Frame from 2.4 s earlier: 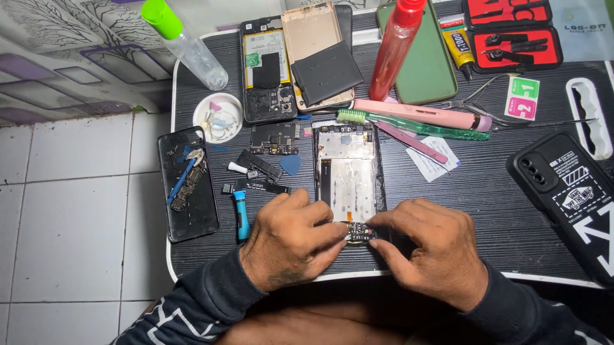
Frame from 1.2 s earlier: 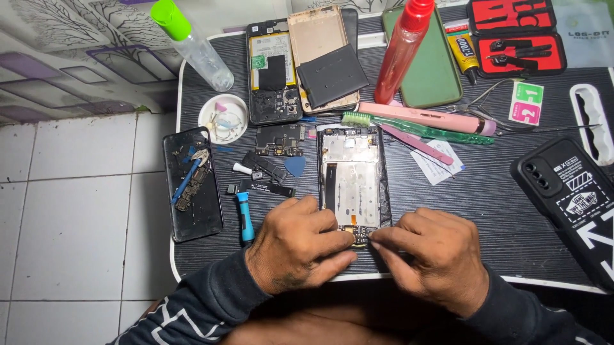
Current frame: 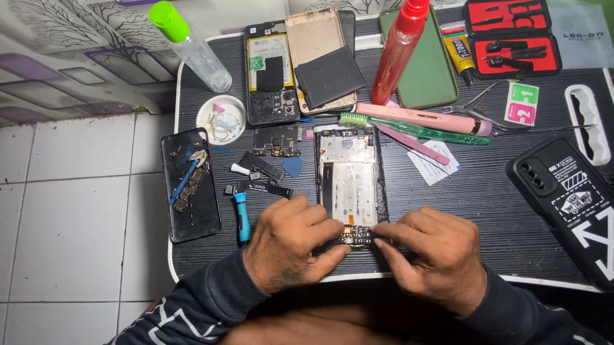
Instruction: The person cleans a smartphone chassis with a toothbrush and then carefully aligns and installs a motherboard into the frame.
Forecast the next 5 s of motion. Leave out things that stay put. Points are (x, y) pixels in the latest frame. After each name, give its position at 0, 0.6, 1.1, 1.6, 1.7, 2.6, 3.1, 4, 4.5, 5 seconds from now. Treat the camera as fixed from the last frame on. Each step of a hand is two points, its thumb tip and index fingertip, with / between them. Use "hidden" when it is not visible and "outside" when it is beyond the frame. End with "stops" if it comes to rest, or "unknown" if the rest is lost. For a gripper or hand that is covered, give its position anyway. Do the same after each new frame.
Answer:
left hand: (349, 246)/(331, 235) (349, 240)/(340, 238) (349, 234)/(348, 227) (349, 233)/(349, 229) (348, 232)/(350, 230) (340, 225)/(348, 226) (342, 230)/(348, 233) (339, 227)/(346, 230) (342, 224)/(345, 229) (349, 235)/(349, 228)

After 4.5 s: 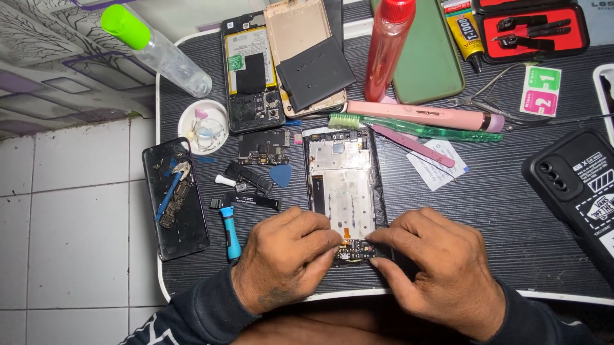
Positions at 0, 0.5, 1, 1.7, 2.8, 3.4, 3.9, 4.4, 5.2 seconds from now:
left hand: (335, 238)/(337, 244) (342, 249)/(343, 242) (339, 243)/(345, 245) (333, 246)/(346, 247) (336, 248)/(344, 249) (331, 245)/(344, 248) (331, 243)/(342, 244) (333, 240)/(341, 243) (351, 258)/(345, 242)

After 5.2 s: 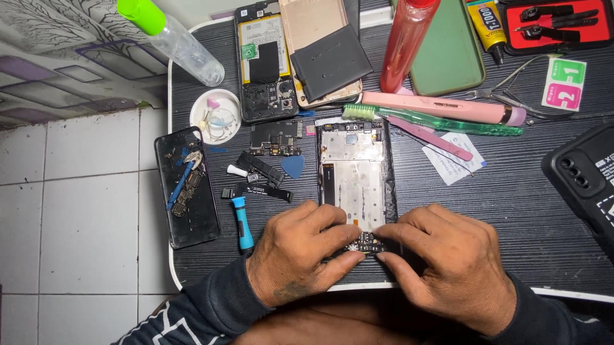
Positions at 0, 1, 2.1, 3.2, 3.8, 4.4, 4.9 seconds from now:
left hand: (363, 251)/(357, 235) (354, 242)/(351, 237) (327, 236)/(351, 238) (347, 235)/(346, 236) (342, 238)/(345, 238) (345, 244)/(352, 239) (349, 243)/(362, 243)
right hand: (380, 248)/(381, 232) (383, 244)/(379, 234) (387, 240)/(377, 237) (384, 246)/(373, 237) (376, 252)/(373, 242) (382, 244)/(376, 241) (378, 247)/(378, 243)

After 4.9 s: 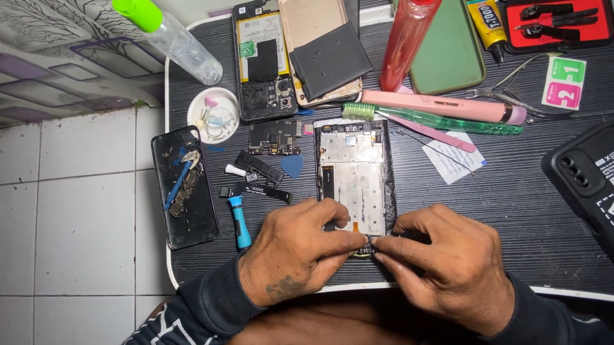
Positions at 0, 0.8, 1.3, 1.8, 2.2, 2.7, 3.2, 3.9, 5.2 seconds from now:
small black circuit board: (364, 247) (361, 246) (360, 246) (360, 244) (361, 244) (363, 248) (368, 253) (350, 235) (346, 231)
left hand: (348, 243)/(362, 242) (352, 249)/(354, 234) (357, 252)/(353, 235) (359, 249)/(349, 236) (363, 257)/(352, 240) (365, 261)/(357, 237) (367, 275)/(353, 248) (336, 227)/(321, 238) (338, 223)/(317, 243)
right hand: (378, 246)/(378, 242) (376, 252)/(374, 242) (376, 250)/(376, 238) (372, 257)/(375, 241) (381, 242)/(375, 242) (395, 252)/(381, 248) (407, 260)/(385, 250) (374, 227)/(359, 210) (353, 226)/(328, 200)

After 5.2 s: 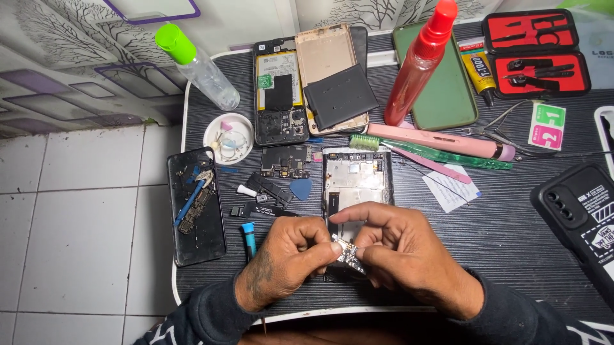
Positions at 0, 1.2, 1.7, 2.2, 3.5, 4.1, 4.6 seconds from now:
small black circuit board: (349, 254) (349, 251) (348, 250) (348, 253) (353, 251) (382, 250) (368, 254)
left hand: (341, 246)/(321, 264) (343, 253)/(329, 264) (343, 252)/(329, 264) (344, 256)/(328, 267) (343, 258)/(328, 269) (352, 268)/(345, 245) (358, 263)/(349, 244)
right hand: (356, 249)/(332, 223) (357, 245)/(338, 222) (354, 244)/(337, 222) (355, 249)/(338, 222) (358, 246)/(341, 217) (389, 247)/(361, 204) (379, 247)/(359, 206)

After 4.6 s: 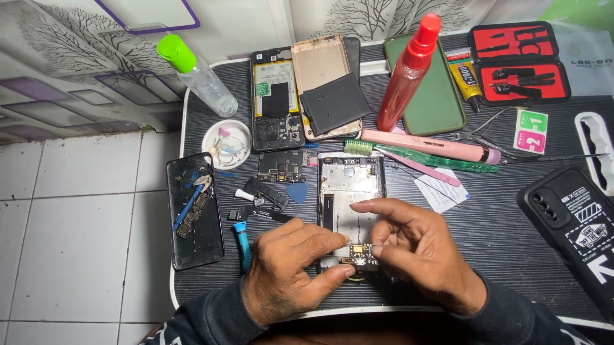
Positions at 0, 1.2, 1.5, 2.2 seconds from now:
left hand: (353, 263)/(344, 245) (353, 262)/(346, 241) (354, 264)/(348, 245) (358, 277)/(350, 252)

